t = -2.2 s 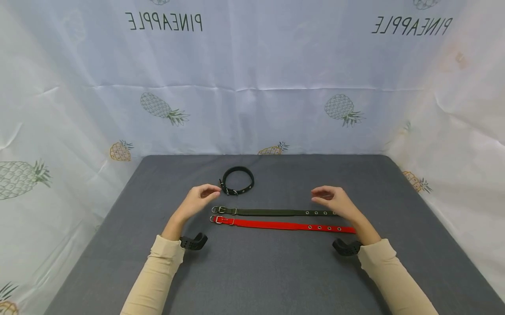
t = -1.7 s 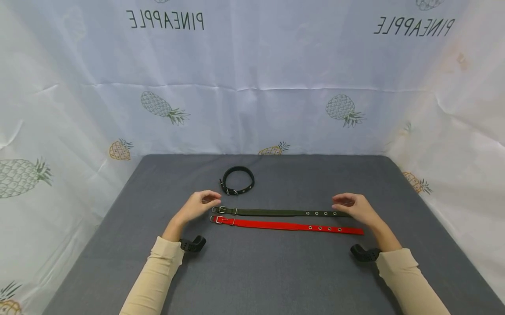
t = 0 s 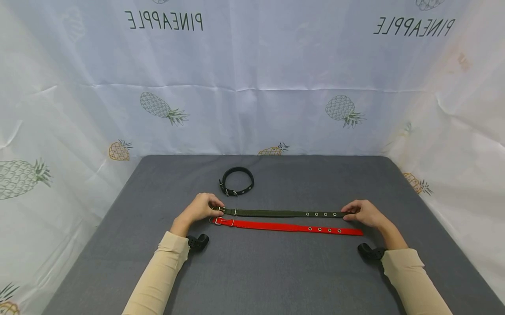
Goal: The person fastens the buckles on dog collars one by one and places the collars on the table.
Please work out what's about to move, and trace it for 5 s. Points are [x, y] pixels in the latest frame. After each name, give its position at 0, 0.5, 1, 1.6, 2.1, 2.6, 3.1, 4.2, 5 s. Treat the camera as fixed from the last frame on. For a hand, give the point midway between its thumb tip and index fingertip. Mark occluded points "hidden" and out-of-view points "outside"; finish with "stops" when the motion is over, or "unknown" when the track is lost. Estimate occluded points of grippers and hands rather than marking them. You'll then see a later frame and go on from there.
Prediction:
olive green dog collar: [278, 214] [278, 212] [277, 208] [273, 200] [273, 193] [271, 178] [269, 182] [269, 213] [273, 221]
left hand: [221, 213] [220, 212] [217, 207] [212, 193] [209, 188] [205, 180] [210, 172] [242, 181] [262, 187]
right hand: [345, 219] [345, 217] [345, 212] [341, 203] [341, 188] [341, 177] [333, 172] [295, 179] [274, 187]

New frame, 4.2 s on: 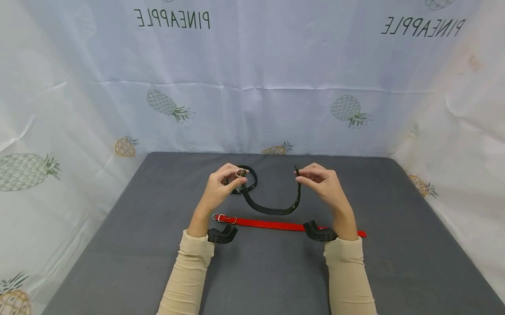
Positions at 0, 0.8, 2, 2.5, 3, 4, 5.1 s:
left hand: [246, 179] [267, 185] [269, 194] [270, 195] [272, 194] [268, 188] [270, 189]
right hand: [299, 178] [278, 185] [276, 192] [271, 190] [269, 188] [273, 186] [272, 185]

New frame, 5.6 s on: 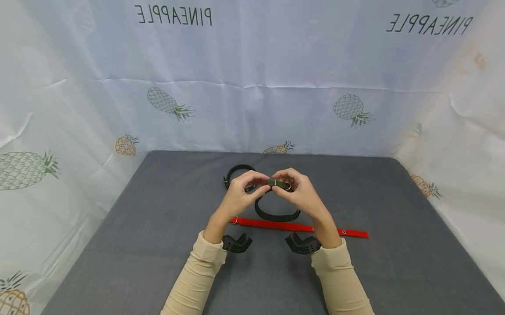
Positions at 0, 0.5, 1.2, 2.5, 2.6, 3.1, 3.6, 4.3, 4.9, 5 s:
olive green dog collar: [276, 218] [273, 215] [272, 212] [272, 214] [273, 214] [269, 216] [269, 217] [268, 213] stops
left hand: [270, 187] [268, 186] [261, 182] [258, 178] [262, 179] [271, 186] [270, 188] [269, 189] [273, 194] [273, 194]

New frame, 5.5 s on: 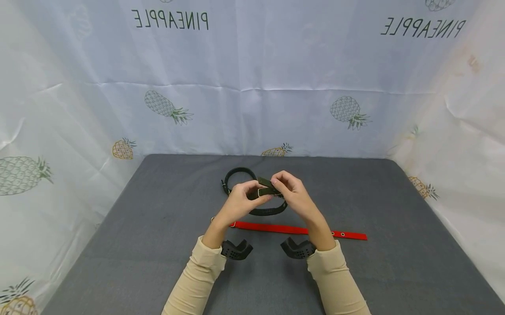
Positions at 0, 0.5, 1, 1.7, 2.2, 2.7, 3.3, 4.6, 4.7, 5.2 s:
olive green dog collar: [265, 213] [265, 206] [265, 205] [264, 204] [263, 204] [263, 208] [266, 210] [260, 203] [261, 203] [263, 207]
left hand: [271, 197] [269, 190] [269, 191] [267, 190] [267, 191] [266, 189] [267, 186] [245, 169] [246, 170] [254, 175]
right hand: [271, 184] [273, 179] [274, 182] [276, 188] [275, 189] [272, 186] [276, 186] [280, 187] stops

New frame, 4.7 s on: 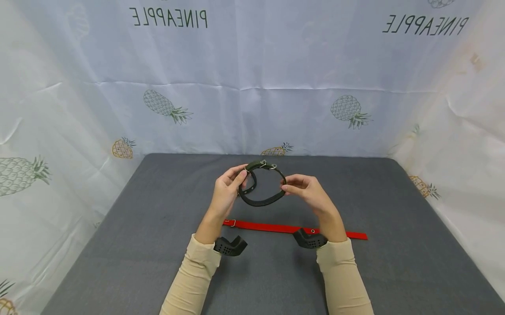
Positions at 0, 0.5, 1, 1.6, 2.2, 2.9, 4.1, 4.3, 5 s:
olive green dog collar: [261, 203] [264, 207] [274, 197] [274, 177] [275, 174] [276, 170] stops
left hand: [246, 170] [254, 175] [250, 176] [240, 172] [239, 171] [239, 171] [238, 173] [236, 174] [227, 201]
right hand: [282, 187] [281, 185] [284, 181] [286, 181] [286, 183] [285, 190] [292, 192] [298, 195] [327, 216]

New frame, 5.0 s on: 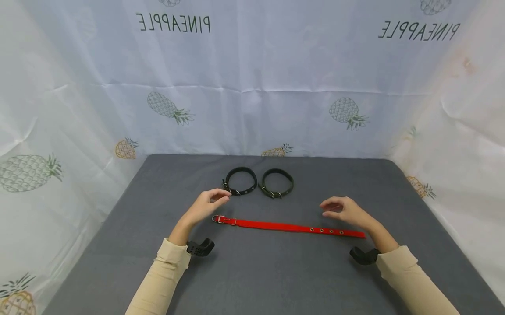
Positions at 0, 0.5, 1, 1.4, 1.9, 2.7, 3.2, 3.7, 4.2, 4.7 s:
red dog collar: [286, 227] [286, 227] [286, 227] [287, 228] [286, 227] [283, 219] [281, 211] [281, 199] [281, 190] [279, 189]
left hand: [228, 199] [223, 211] [224, 220] [224, 223] [223, 226] [217, 215] [214, 204] [214, 194] [217, 186] [225, 181]
right hand: [325, 214] [341, 225] [347, 234] [348, 236] [348, 236] [347, 225] [348, 215] [349, 205] [346, 193] [336, 184]

